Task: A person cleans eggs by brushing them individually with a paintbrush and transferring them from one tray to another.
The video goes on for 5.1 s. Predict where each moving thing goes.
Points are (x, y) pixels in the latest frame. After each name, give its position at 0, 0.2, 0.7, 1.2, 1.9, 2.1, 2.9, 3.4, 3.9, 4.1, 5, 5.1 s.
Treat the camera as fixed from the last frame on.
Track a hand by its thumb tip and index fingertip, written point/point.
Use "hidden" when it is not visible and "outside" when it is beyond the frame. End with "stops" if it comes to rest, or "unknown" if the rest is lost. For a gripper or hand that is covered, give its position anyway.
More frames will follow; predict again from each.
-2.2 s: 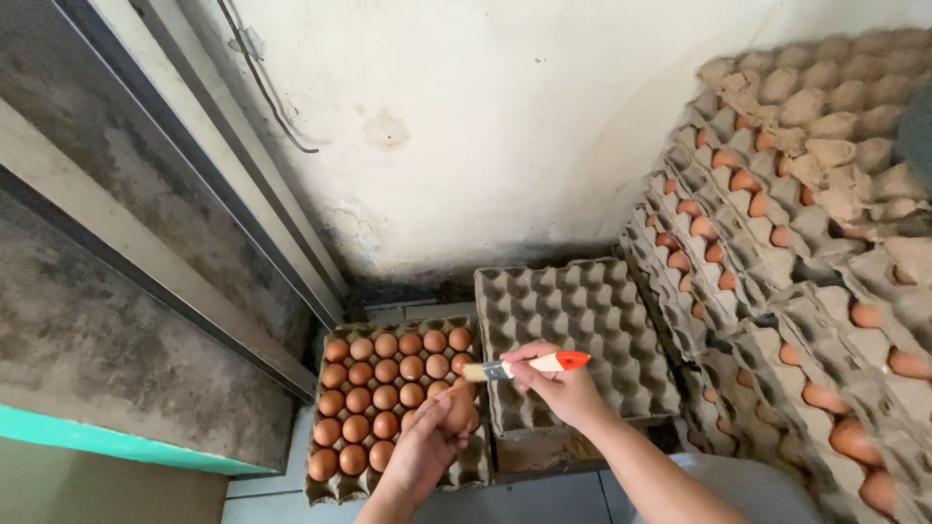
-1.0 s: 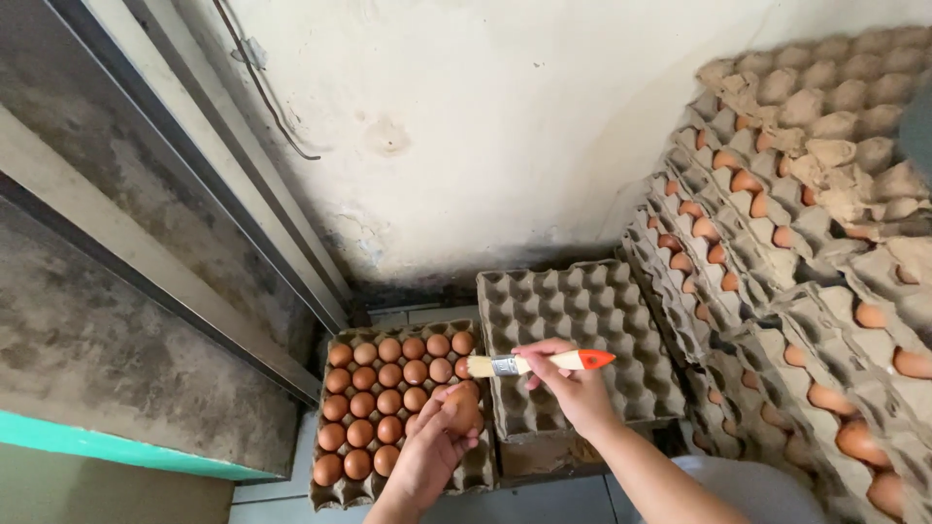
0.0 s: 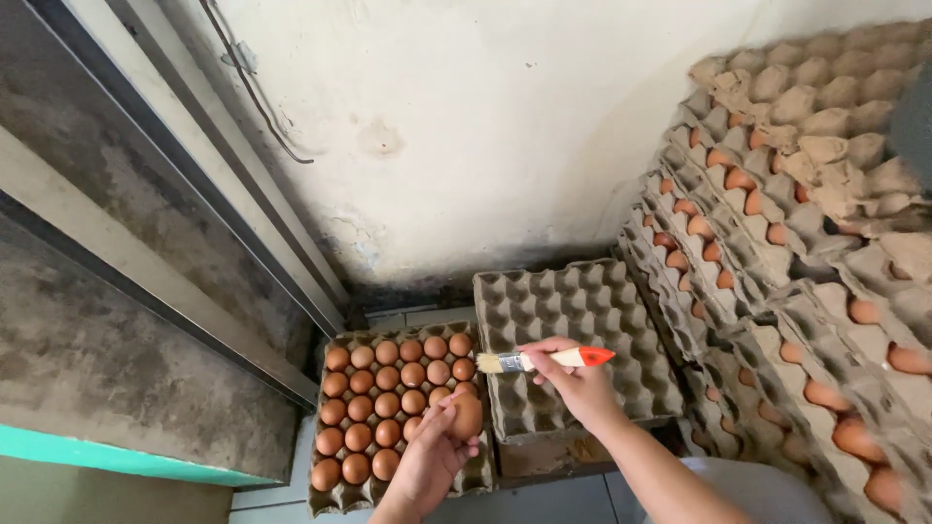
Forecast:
paintbrush with orange-tipped handle: (543, 360) (544, 368) (517, 404) (541, 363) (535, 373) (542, 368) (532, 383) (533, 389) (522, 396) (535, 373) (526, 389) (534, 374)
right hand: (535, 359)/(522, 352) (535, 365)/(523, 361) (505, 404)/(493, 403) (533, 363)/(522, 357) (527, 372)/(515, 367) (535, 363)/(524, 362) (522, 381)/(510, 374) (524, 386)/(511, 384) (514, 392)/(501, 390) (526, 373)/(515, 366) (517, 385)/(505, 382) (525, 374)/(513, 367)

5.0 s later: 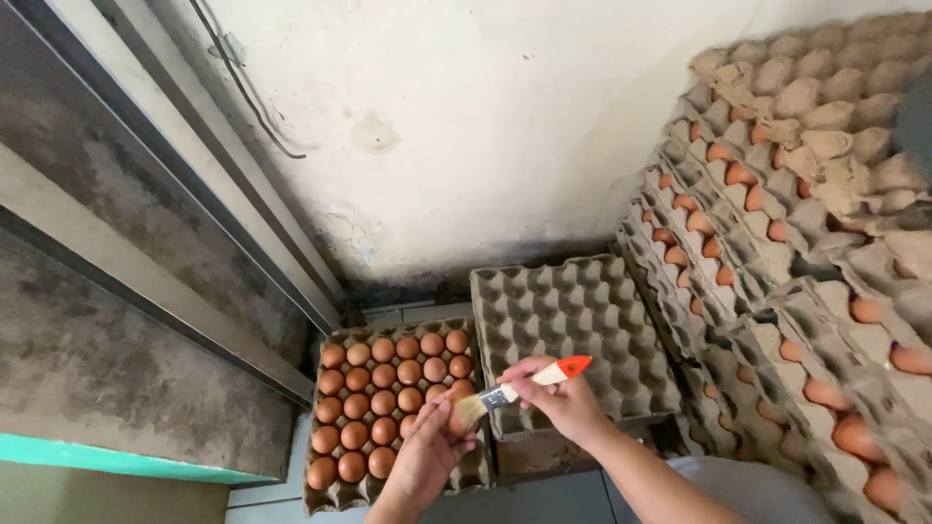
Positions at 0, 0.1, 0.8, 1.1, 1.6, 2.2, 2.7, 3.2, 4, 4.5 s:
paintbrush with orange-tipped handle: (524, 387) (532, 372) (515, 403) (524, 388) (542, 367) (522, 392) (544, 365) (517, 402) (527, 386) (526, 386)
right hand: (515, 383)/(503, 380) (523, 372)/(512, 365) (503, 401)/(491, 403) (514, 384)/(502, 384) (535, 363)/(522, 359) (510, 389)/(497, 386) (536, 360)/(525, 358) (503, 402)/(491, 402) (519, 381)/(510, 385) (517, 386)/(503, 380)

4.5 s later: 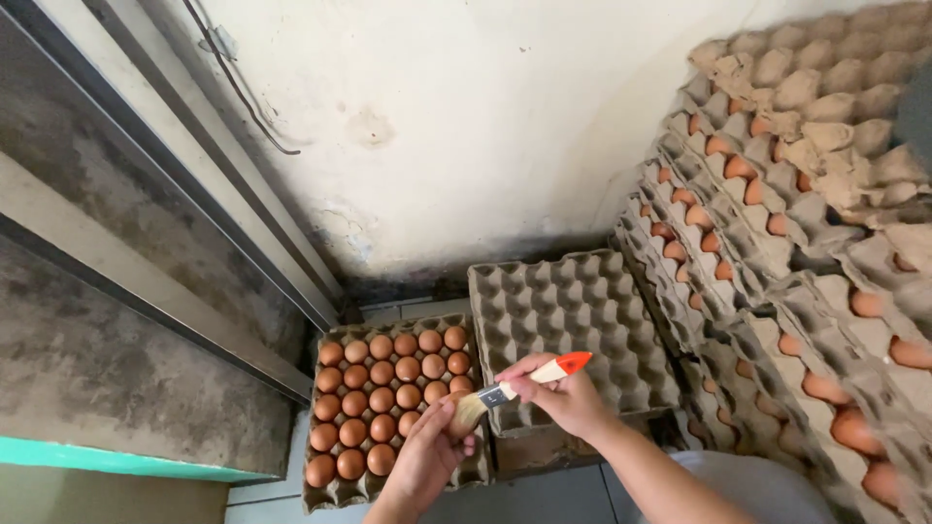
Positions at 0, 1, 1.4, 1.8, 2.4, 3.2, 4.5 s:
paintbrush with orange-tipped handle: (524, 383) (526, 386) (544, 359) (513, 407) (542, 359) (525, 383) (532, 373)
right hand: (516, 383)/(502, 377) (512, 385)/(499, 384) (538, 353)/(528, 350) (498, 405)/(485, 405) (535, 357)/(522, 351) (516, 380)/(503, 376) (520, 372)/(508, 362)

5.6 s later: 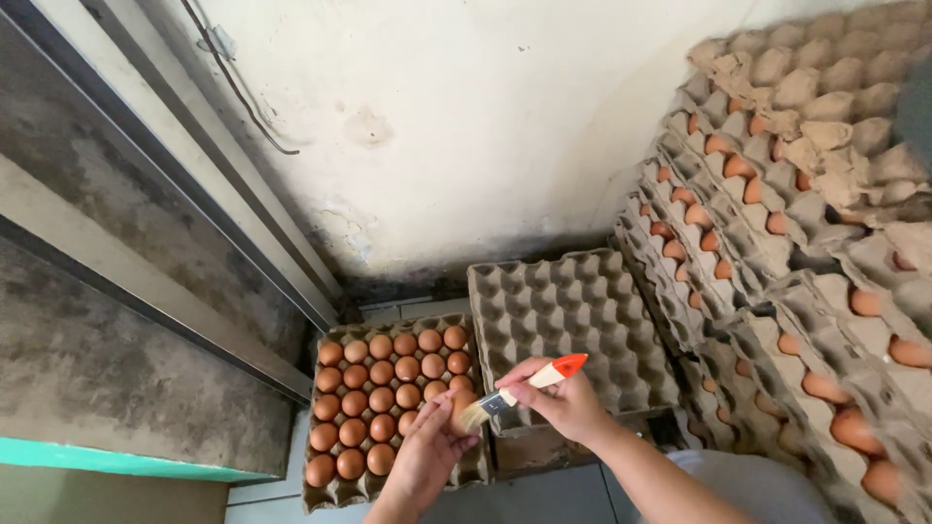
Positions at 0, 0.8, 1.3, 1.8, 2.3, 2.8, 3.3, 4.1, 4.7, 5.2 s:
paintbrush with orange-tipped handle: (524, 387) (517, 395) (541, 356) (531, 385) (525, 390) (546, 367) (524, 393) (526, 389) (535, 370) (518, 399)
right hand: (512, 388)/(499, 385) (506, 394)/(492, 395) (533, 356)/(521, 350) (522, 382)/(508, 383) (513, 390)/(500, 386) (538, 364)/(523, 362) (511, 393)/(498, 386) (515, 387)/(501, 391) (522, 370)/(510, 365) (504, 398)/(491, 398)

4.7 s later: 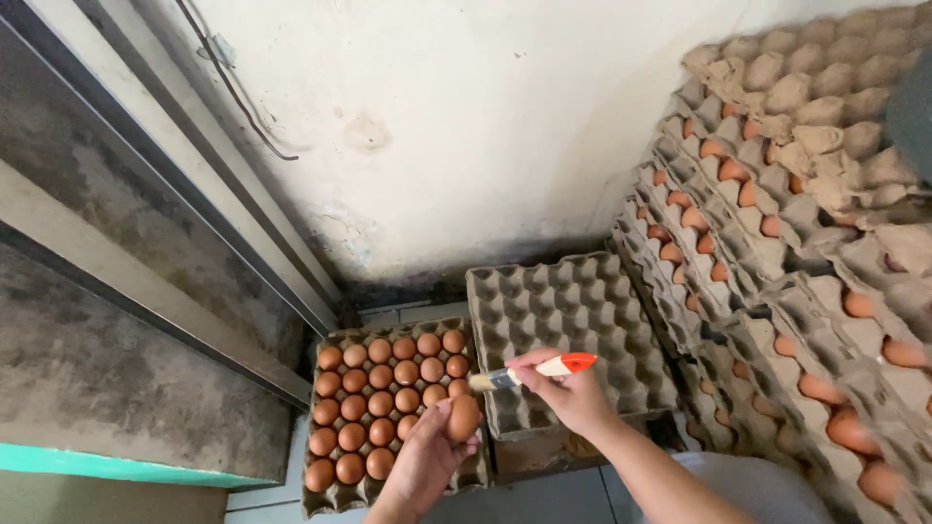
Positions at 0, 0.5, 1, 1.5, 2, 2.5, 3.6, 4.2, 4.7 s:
paintbrush with orange-tipped handle: (533, 373) (516, 402) (524, 384) (518, 399) (519, 392) (528, 388) (512, 402) (533, 374) (520, 390)
left hand: (447, 401)/(456, 403) (434, 399)/(448, 384) (440, 400)/(459, 393) (440, 402)/(448, 389) (443, 401)/(454, 395) (440, 401)/(450, 387) (440, 401)/(447, 392) (440, 402)/(451, 388) (440, 401)/(451, 397)
right hand: (520, 373)/(508, 368) (503, 401)/(490, 401) (512, 384)/(502, 376) (505, 397)/(492, 397) (508, 391)/(496, 385) (518, 384)/(507, 379) (499, 401)/(487, 400) (526, 371)/(514, 366) (509, 387)/(496, 385)

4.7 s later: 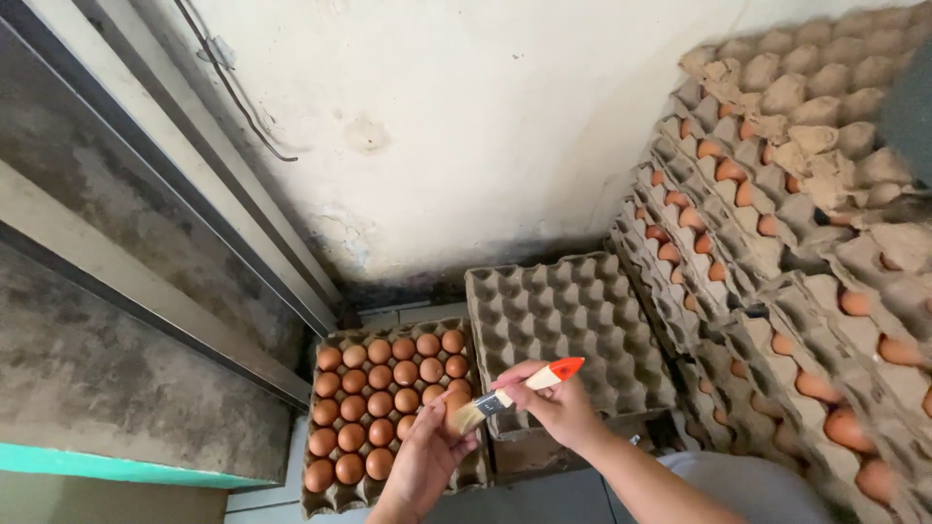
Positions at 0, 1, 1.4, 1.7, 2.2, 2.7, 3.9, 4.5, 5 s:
paintbrush with orange-tipped handle: (520, 390) (517, 395) (524, 380) (538, 367) (520, 387) (538, 368) (517, 390) (540, 358) (512, 400)
right hand: (509, 387)/(496, 385) (503, 394)/(489, 394) (516, 377)/(503, 374) (529, 364)/(514, 362) (511, 383)/(498, 383) (540, 353)/(526, 364) (506, 396)/(507, 388) (527, 365)/(526, 358) (497, 405)/(491, 400)

